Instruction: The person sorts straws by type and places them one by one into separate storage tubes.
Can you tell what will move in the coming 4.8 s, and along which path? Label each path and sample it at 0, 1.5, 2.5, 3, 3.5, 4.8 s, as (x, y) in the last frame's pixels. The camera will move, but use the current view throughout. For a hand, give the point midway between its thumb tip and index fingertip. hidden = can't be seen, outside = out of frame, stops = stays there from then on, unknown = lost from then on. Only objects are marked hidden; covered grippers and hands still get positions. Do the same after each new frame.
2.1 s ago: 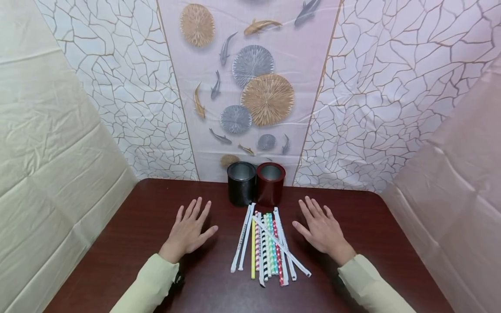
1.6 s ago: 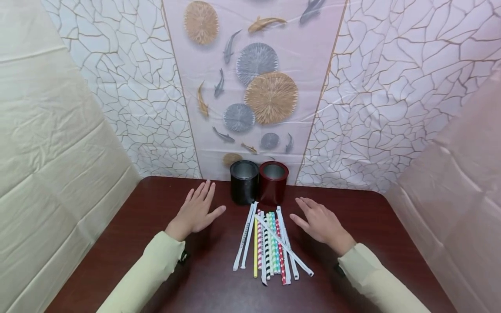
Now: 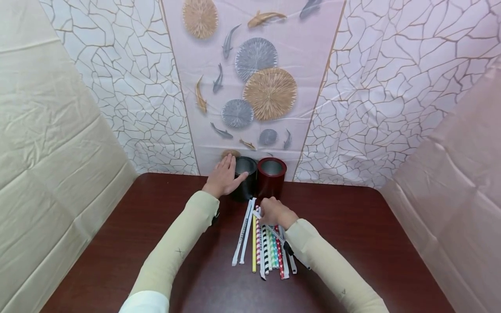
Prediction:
white paper-wrapped straw: (278, 237) (285, 205) (249, 139) (248, 154) (237, 161) (237, 161)
right hand: (267, 220) (270, 183) (253, 117) (253, 133) (260, 133) (292, 193)

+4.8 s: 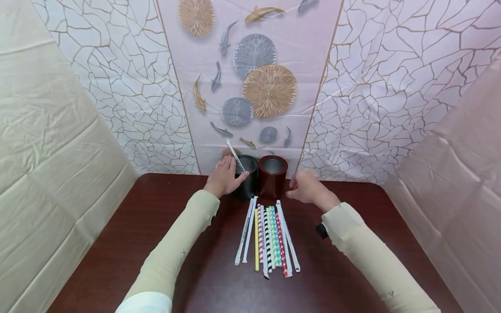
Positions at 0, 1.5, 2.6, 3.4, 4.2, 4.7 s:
white paper-wrapped straw: (288, 236) (288, 234) (298, 219) (297, 168) (260, 134) (247, 148)
right hand: (293, 191) (288, 214) (297, 201) (298, 150) (268, 125) (255, 137)

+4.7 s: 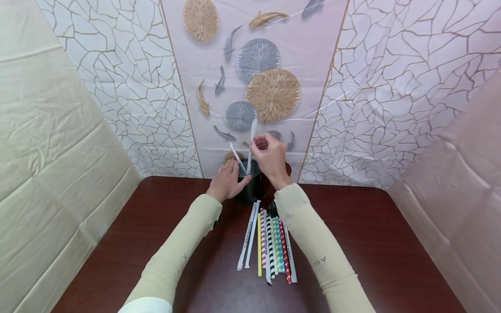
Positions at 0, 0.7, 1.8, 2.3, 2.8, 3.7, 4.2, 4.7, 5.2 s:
white paper-wrapped straw: (250, 151) (241, 161) stops
white paper-wrapped straw: (289, 246) (289, 246) (289, 246) (289, 246) (287, 242) (295, 237) (300, 218) (298, 184) (277, 145)
right hand: (258, 141) (275, 150) (296, 208) (294, 222) (290, 223) (293, 217) (298, 198) (297, 165) (281, 130)

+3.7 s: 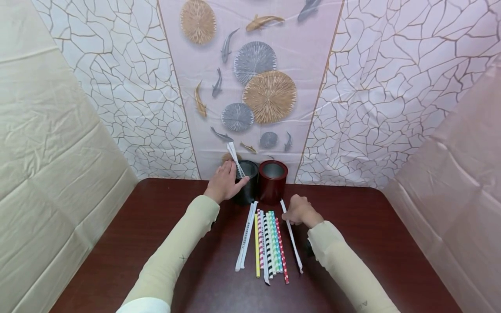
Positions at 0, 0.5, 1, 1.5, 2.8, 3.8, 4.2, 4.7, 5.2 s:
white paper-wrapped straw: (292, 237) (297, 218) (294, 184) (274, 146) (245, 163) (250, 161) stops
right hand: (290, 217) (295, 198) (294, 165) (278, 131) (251, 144) (269, 157) (272, 182) (267, 202) (266, 216)

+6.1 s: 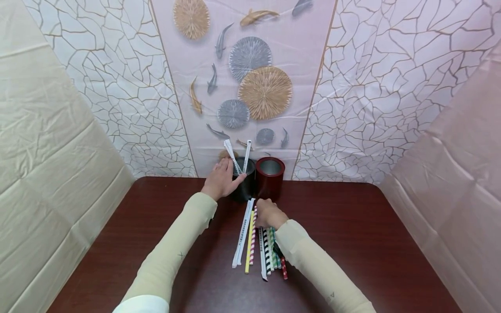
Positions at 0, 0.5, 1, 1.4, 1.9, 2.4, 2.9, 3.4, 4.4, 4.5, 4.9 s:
white paper-wrapped straw: (261, 244) (261, 244) (262, 244) (263, 240) (266, 223) (266, 190) (258, 146) (247, 127) (249, 160) (252, 162) (252, 162)
right hand: (261, 218) (261, 220) (261, 221) (262, 215) (264, 202) (267, 171) (262, 130) (254, 116) (253, 146) (257, 146) (264, 148)

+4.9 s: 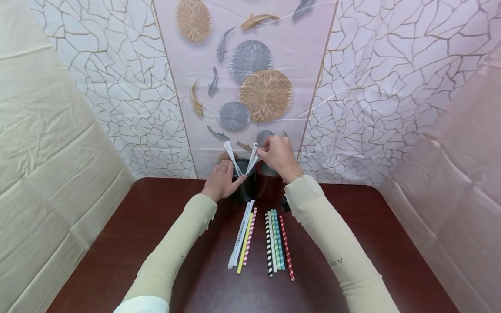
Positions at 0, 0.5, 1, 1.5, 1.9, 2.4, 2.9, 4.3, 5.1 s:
white paper-wrapped straw: (244, 234) (244, 234) (244, 234) (244, 234) (244, 234) (243, 235) (247, 235) (261, 201) (253, 143)
right hand: (265, 149) (261, 170) (255, 187) (251, 204) (251, 215) (252, 219) (253, 219) (263, 189) (259, 139)

